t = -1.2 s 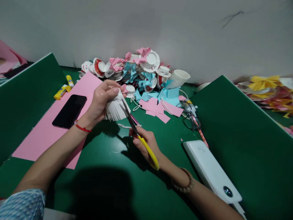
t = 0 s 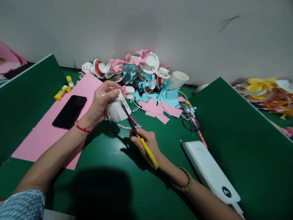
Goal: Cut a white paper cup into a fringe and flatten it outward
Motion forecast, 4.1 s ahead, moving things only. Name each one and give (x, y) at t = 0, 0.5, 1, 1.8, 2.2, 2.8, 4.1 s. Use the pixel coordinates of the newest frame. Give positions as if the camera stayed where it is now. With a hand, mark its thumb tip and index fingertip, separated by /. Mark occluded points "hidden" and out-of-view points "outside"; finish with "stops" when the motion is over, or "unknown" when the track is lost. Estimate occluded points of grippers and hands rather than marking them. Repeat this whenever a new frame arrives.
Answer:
scissors with yellow and red handles: (138, 136) (139, 137) (138, 137) (140, 138) (140, 140) (140, 139) (155, 126)
left hand: (121, 91)/(118, 90) (121, 91)/(118, 90) (120, 91)/(118, 89) (125, 98)/(122, 95) stops
right hand: (128, 135)/(133, 142) (129, 137)/(134, 143) (133, 145)/(129, 141) (136, 140)/(130, 144) (138, 143)/(130, 146) (135, 141)/(132, 147) (152, 129)/(153, 120)

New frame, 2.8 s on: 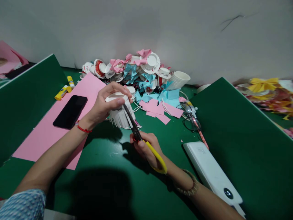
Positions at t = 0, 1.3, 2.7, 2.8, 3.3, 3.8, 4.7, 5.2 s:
white paper cup with fringe: (121, 111) hidden (131, 127) (134, 127) (128, 123) (132, 125) (133, 128) (145, 119)
scissors with yellow and red handles: (141, 139) (156, 127) stops
right hand: (136, 141)/(133, 147) (153, 129)/(153, 120) (126, 135)/(121, 131) (128, 133)/(123, 130) (129, 127)/(124, 128) (126, 123)/(123, 124) (125, 130)/(125, 127) (142, 121)/(141, 114)

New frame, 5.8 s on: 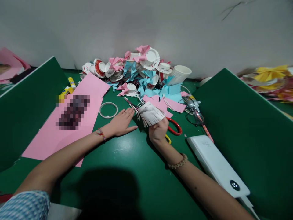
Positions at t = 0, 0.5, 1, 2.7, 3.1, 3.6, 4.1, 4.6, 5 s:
white paper cup with fringe: (151, 114) (140, 118) (130, 124) (137, 124) (134, 127) (135, 130) (136, 134) (138, 125) (132, 127)
pink and black pen: (132, 106) (138, 110) stops
left hand: (137, 128)/(134, 112) (127, 113)/(131, 106) (122, 110)/(127, 116) (130, 114)/(132, 116) (129, 114)/(129, 118) (131, 116)/(132, 121) (133, 120)/(133, 127) (133, 120)/(136, 114) (126, 112)/(126, 120)
right hand: (153, 116)/(151, 109) (142, 120)/(139, 114) (130, 132)/(126, 128) unknown

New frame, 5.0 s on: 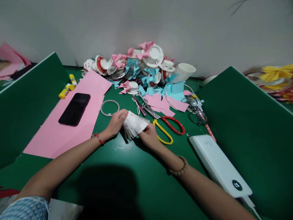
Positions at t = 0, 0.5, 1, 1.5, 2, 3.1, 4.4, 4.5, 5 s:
left hand: (129, 110)/(128, 119) (132, 112)/(135, 113) (131, 111)/(134, 118) (132, 112)/(130, 115) (132, 113)/(133, 113) (133, 115)/(133, 107) (128, 108)/(130, 116) (126, 107)/(129, 114) (132, 112)/(133, 109)

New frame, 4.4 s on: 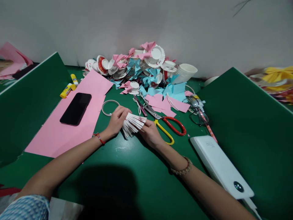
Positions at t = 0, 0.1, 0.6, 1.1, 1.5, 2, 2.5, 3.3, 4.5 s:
white paper cup with fringe: (133, 123) (132, 123) (136, 122) (134, 126) (134, 123) (137, 120) (138, 122) (139, 124) (134, 115)
left hand: (129, 108)/(131, 116) (127, 107)/(130, 114) (133, 112)/(134, 109) (132, 111)/(133, 118) (130, 109)/(135, 115) (133, 110)/(130, 115) (134, 113)/(135, 110) (132, 116)/(137, 111) (129, 107)/(132, 109)
right hand: (133, 124)/(131, 120) (134, 123)/(131, 120) (131, 125)/(131, 117) (132, 125)/(131, 120) (135, 122)/(132, 117) (133, 124)/(133, 118) (134, 124)/(135, 119) (143, 119)/(143, 119) (134, 118)/(129, 120)

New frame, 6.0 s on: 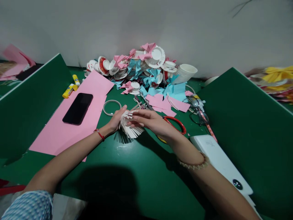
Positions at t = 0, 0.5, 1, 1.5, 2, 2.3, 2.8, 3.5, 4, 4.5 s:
white paper cup with fringe: (130, 124) (130, 119) (128, 127) (125, 111) (135, 127) (137, 127) (138, 126) (136, 126) (137, 128) (137, 130)
left hand: (127, 103)/(133, 114) (127, 104)/(132, 109) (127, 108)/(128, 120) (121, 97)/(118, 107) (135, 131)/(131, 123) (131, 136)/(136, 128) (132, 136)/(138, 128) (128, 132)/(137, 126) (129, 134)/(137, 128) (130, 138)/(138, 131)
right hand: (131, 117)/(127, 113) (131, 122)/(124, 122) (133, 118)/(128, 124) (148, 108)/(140, 109) (145, 123)/(137, 118) (148, 122)/(140, 118) (149, 123)/(140, 117) (145, 125)/(135, 120) (146, 123)/(140, 123) (148, 124)/(137, 121)

